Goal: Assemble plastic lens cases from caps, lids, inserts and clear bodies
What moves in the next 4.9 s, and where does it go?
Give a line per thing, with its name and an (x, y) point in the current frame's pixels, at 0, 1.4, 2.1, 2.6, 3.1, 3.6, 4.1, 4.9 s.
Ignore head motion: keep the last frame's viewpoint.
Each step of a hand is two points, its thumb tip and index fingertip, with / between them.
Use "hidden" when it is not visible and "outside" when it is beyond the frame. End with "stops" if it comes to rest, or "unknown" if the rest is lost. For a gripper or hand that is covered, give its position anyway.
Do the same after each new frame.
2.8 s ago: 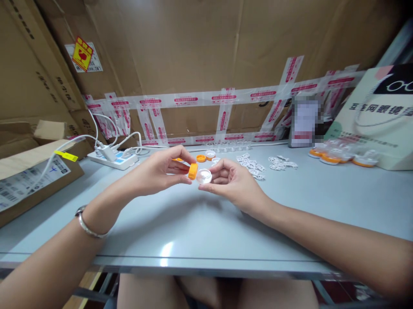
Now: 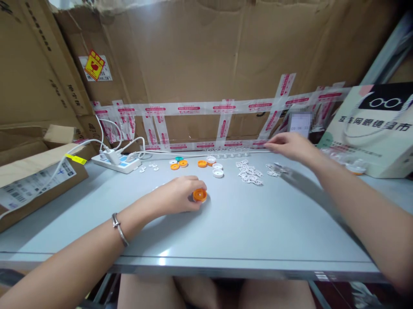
white lens holder insert: hidden (207, 164) (211, 171) (210, 171) (211, 172) (209, 169) (209, 170) (211, 172)
white lens basket cover: hidden hidden hidden (247, 151) (212, 162) (212, 167) (211, 168) (212, 173)
left hand: (195, 203)/(206, 198) (207, 171)/(206, 167) (207, 175)/(207, 172) (207, 176)/(209, 171) (209, 175)/(206, 162) (207, 173)/(204, 171) (209, 173)/(202, 172) (211, 171)/(207, 169)
right hand: (260, 149)/(264, 152) (213, 159)/(218, 159) (245, 156)/(249, 156) (244, 151)/(243, 151) (221, 169)/(218, 174) (220, 175)/(214, 177) (218, 178)/(215, 181) (218, 179)/(210, 177)

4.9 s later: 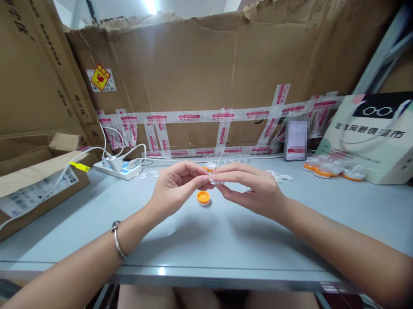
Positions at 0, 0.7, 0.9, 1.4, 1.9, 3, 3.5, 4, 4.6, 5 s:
white lens basket cover: hidden hidden hidden hidden hidden hidden hidden (235, 167) (218, 176) (214, 185)
left hand: (212, 179)/(208, 177) (211, 179)/(206, 179) (210, 180)/(207, 179) (209, 180)/(207, 179) (210, 181)/(207, 181) (203, 182)/(201, 183) (207, 185)/(205, 187) (208, 185)/(205, 188) (205, 183)/(203, 186) (201, 185)/(200, 188)
right hand: (219, 187)/(211, 185) (220, 185)/(213, 187) (221, 185)/(213, 188) (220, 187)/(213, 187) (222, 188)/(212, 187) (241, 168)/(240, 166) (239, 165)/(236, 163) (229, 159)/(224, 158) (218, 174)/(216, 174) (213, 181)/(215, 180)

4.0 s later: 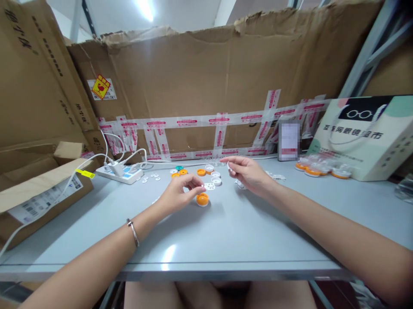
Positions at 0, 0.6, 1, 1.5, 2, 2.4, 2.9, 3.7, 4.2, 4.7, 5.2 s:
orange plastic cap: (203, 199) (203, 199) (203, 199) (203, 199) (203, 199) (203, 199) (203, 199) (203, 199) (203, 199) (205, 191) (206, 191)
white lens holder insert: (209, 186) (207, 184) (204, 186) (211, 205) (208, 198) (207, 192) (204, 189) (203, 189) (208, 180) (205, 180) (205, 182)
white lens basket cover: (231, 171) (216, 179) (213, 187) (214, 190) (215, 190) (219, 191) (205, 187) (204, 187) hidden hidden hidden
left hand: (206, 188)/(204, 191) (204, 186)/(203, 189) (200, 188)/(200, 191) (205, 207)/(206, 207) (205, 199)/(205, 200) (201, 193)/(201, 196) (201, 191)/(201, 194) (200, 190)/(200, 194) (203, 196)/(200, 185) (207, 194)/(204, 187) (208, 193)/(206, 188)
right hand: (225, 164)/(221, 162) (216, 177)/(214, 177) (211, 184)/(213, 182) (215, 191)/(209, 186) (219, 191)/(216, 191) (223, 191)/(217, 189) (211, 192)/(203, 190) (212, 194)/(201, 193) (214, 183)/(205, 182) (206, 180)/(203, 181) (206, 183)/(202, 185)

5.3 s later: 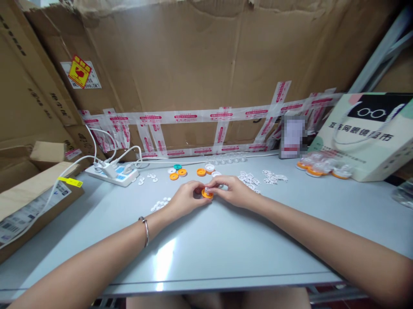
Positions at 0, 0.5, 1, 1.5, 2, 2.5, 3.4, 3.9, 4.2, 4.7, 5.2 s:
orange plastic cap: (207, 194) (207, 195) (207, 194) (207, 195) (206, 195) (207, 195) (203, 182) (204, 183) stops
white lens holder insert: (207, 189) (207, 189) (207, 189) (208, 190) (207, 189) (208, 190) (204, 173) (207, 175) (206, 179) stops
clear plastic case body: hidden hidden hidden (250, 148) (208, 186) (208, 188) (205, 171) (207, 173) (207, 177) stops
left hand: (211, 200)/(208, 193) (211, 201)/(209, 194) (211, 199)/(209, 195) (210, 200)/(209, 192) (211, 200)/(209, 189) (212, 202)/(209, 185) (206, 183)/(206, 179) (208, 186)/(205, 182) (210, 191)/(201, 186) (211, 191)/(201, 190) (207, 186)/(205, 183)
right hand: (208, 191)/(206, 193) (208, 192)/(206, 195) (234, 155)/(231, 150) (241, 153)/(244, 146) (208, 191)/(206, 185) (208, 192)/(206, 188) (208, 173)/(205, 168) (210, 179)/(209, 172) (207, 180)/(212, 176) (210, 174)/(218, 177) (211, 175)/(217, 175)

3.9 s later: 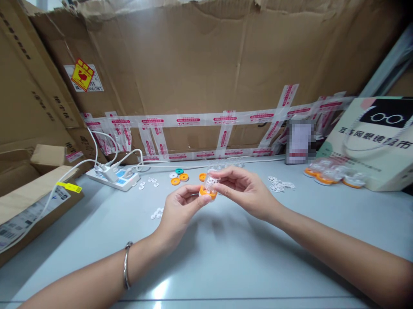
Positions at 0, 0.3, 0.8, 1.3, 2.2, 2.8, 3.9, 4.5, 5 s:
orange plastic cap: (208, 193) (206, 196) (208, 198) (208, 197) (210, 201) (206, 199) (212, 202) (305, 169) (320, 177)
round white lid: hidden (204, 199) (206, 202) (207, 203) (209, 206) (206, 205) (212, 208) (301, 171) (318, 179)
clear plastic case body: (211, 182) (210, 187) (211, 188) (211, 188) (211, 192) (208, 190) (212, 194) (314, 168) hidden
small white gear: hidden hidden hidden hidden hidden hidden hidden (141, 184) (169, 192)
left hand: (212, 196)/(209, 190) (213, 201)/(204, 194) (215, 202)/(204, 199) (211, 196)/(208, 192) (217, 205)/(204, 199) (209, 203)/(202, 193) (210, 206)/(211, 179) (140, 187)/(138, 189) (177, 189)/(180, 193)
right hand: (214, 189)/(213, 181) (210, 190)/(216, 185) (214, 183)/(222, 186) (215, 185)/(221, 184) (212, 192)/(215, 186) (212, 210)/(206, 178) (220, 202)/(207, 181) (299, 175)/(299, 165) (321, 179)/(313, 174)

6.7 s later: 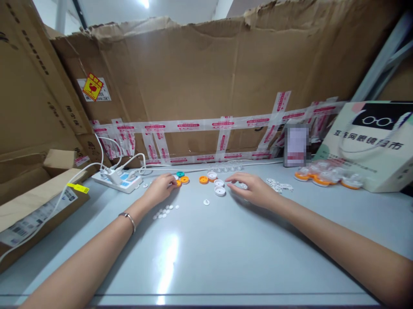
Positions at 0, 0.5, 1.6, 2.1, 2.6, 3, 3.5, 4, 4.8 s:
orange plastic cap: (302, 177) (302, 177) (302, 177) (298, 183) (344, 188) (343, 188) stops
round white lid: (301, 179) (301, 179) hidden hidden (342, 191) stops
clear plastic case body: (304, 171) (304, 171) hidden hidden (348, 180) (347, 180) stops
orange plastic cap: (178, 183) (208, 200) (208, 205) stops
left hand: (178, 185)/(179, 187) (205, 201)/(207, 205) (203, 203)/(206, 208) (204, 206)/(206, 211) (204, 207)/(206, 213) (203, 205)/(205, 207) (139, 206)/(143, 206) (143, 213)/(146, 213) (205, 204)/(206, 206)
right hand: (230, 184)/(224, 185) (225, 191)/(218, 190) (285, 158)/(291, 155) (294, 177)/(291, 176) (337, 175)/(345, 178) (318, 155)/(324, 153) (211, 213)/(211, 201) (212, 214)/(211, 205) (208, 210)/(204, 204)

